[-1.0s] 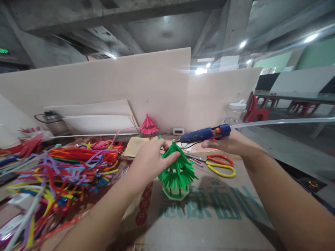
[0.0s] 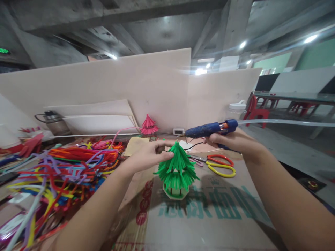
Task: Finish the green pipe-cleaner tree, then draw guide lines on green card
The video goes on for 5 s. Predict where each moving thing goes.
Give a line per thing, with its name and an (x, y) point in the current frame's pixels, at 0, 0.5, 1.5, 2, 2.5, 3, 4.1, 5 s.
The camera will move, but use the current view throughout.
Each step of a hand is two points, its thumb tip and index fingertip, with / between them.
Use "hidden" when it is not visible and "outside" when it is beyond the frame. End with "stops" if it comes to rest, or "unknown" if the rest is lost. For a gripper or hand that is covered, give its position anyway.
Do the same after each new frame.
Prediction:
green pipe-cleaner tree: (176, 171) (175, 170) (170, 162) stops
blue hot glue gun: (211, 131) (212, 130) (204, 133) (191, 133) (203, 146) stops
short green pipe-cleaner piece: (164, 139) (159, 137) (153, 133) (151, 130) (149, 127) (179, 144) (182, 148) (192, 133)
left hand: (174, 153)/(174, 149) (177, 151)/(169, 152) (165, 145)/(163, 141) (144, 128)/(147, 133) (153, 130)/(152, 135) (175, 144)/(174, 148) (180, 148)/(175, 154) (150, 135)/(152, 134)

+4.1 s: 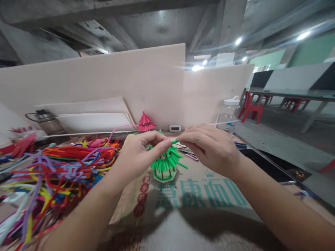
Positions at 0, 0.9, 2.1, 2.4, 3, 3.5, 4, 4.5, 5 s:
green pipe-cleaner tree: (165, 160) (165, 160) (174, 170) stops
short green pipe-cleaner piece: (174, 142) (184, 128) (177, 139) (177, 141) stops
left hand: (172, 142)/(168, 149) (144, 131)/(146, 130) (177, 156)/(181, 140) (177, 156)/(179, 142) (169, 142)/(171, 142) (171, 142)/(173, 143) (173, 142)/(173, 145) (172, 141)/(170, 140) (175, 141)/(172, 144)
right hand: (183, 143)/(177, 145) (193, 125)/(190, 129) (184, 139)/(185, 140) (183, 141)/(183, 142) (182, 141)/(183, 142) stops

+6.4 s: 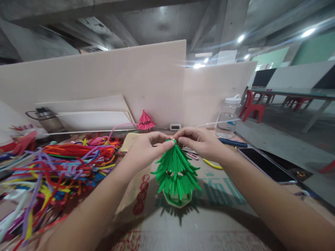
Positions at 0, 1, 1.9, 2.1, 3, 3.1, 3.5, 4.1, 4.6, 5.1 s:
left hand: (176, 142)/(172, 143) (167, 141)/(166, 142) (172, 148)/(171, 135) (177, 148)/(173, 141) (177, 147)/(176, 147) (177, 147)/(176, 146) (178, 145)/(177, 147) (179, 145)/(178, 147) (173, 137)/(175, 137) (179, 144)/(182, 139)
right hand: (176, 141)/(172, 142) (170, 145)/(171, 143) (171, 144)/(172, 143) (169, 146)/(173, 144) (172, 148)/(174, 144) (173, 147)/(175, 143) (180, 143)/(179, 146) (179, 142)/(180, 142) (178, 142)/(179, 143) (176, 143)/(178, 143)

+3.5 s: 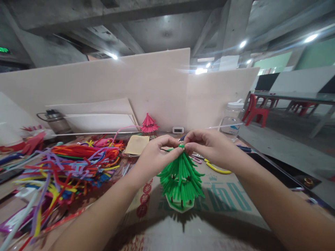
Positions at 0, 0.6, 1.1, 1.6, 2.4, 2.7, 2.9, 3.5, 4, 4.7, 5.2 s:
left hand: (183, 148)/(182, 150) (184, 147)/(182, 149) (178, 140)/(180, 140) (185, 147)/(187, 142) (187, 151)/(186, 149) (187, 150)/(181, 152) (187, 151)/(186, 149) (186, 150)/(176, 153) (181, 146)/(180, 147) (184, 146)/(181, 148) (180, 149)/(183, 149)

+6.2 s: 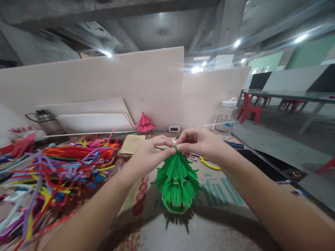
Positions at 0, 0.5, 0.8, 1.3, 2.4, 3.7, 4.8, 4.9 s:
green pipe-cleaner tree: (177, 180) (177, 180) (177, 180) (178, 179) (152, 150) (163, 159) stops
short green pipe-cleaner piece: (176, 147) (176, 147) (176, 147) (176, 146) (152, 134) (163, 132) (168, 131) (167, 132)
left hand: (177, 149)/(178, 152) (167, 136)/(162, 145) (156, 143)/(154, 149) (182, 149)/(182, 152) (198, 172)/(202, 165) (148, 169)/(146, 174) (130, 152)/(129, 163) (130, 152)/(127, 165)
right hand: (174, 150)/(178, 148) (186, 133)/(185, 136) (208, 125)/(213, 132) (201, 127)/(200, 132) (170, 150)/(167, 153) (177, 171)/(175, 174) (179, 171)/(176, 171) (179, 171)/(176, 171)

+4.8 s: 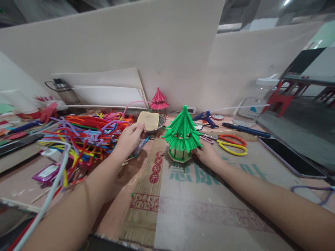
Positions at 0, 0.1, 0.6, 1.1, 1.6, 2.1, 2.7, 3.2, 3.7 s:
green pipe-cleaner tree: (182, 136) (181, 136) (181, 135) (176, 135) (184, 140) (184, 141) (176, 131) (179, 131) (180, 131)
short green pipe-cleaner piece: (185, 108) (184, 108) (184, 108) (174, 108) (184, 111) (187, 111) (176, 105) (187, 106) (199, 109)
small pink thread snips: (207, 139) (207, 139) (207, 139) (207, 139) (201, 135) (214, 128) (209, 147) (205, 158) (202, 161)
left hand: (146, 125)/(144, 136) (145, 124)/(142, 137) (151, 131)/(145, 140) unknown
right hand: (193, 150)/(190, 149) (193, 150)/(190, 150) (192, 149)/(186, 147) (193, 143)/(184, 138) (206, 139)/(203, 142) (214, 134)/(209, 131) (210, 146)/(205, 152) (206, 158)/(202, 169) (203, 160)/(202, 172)

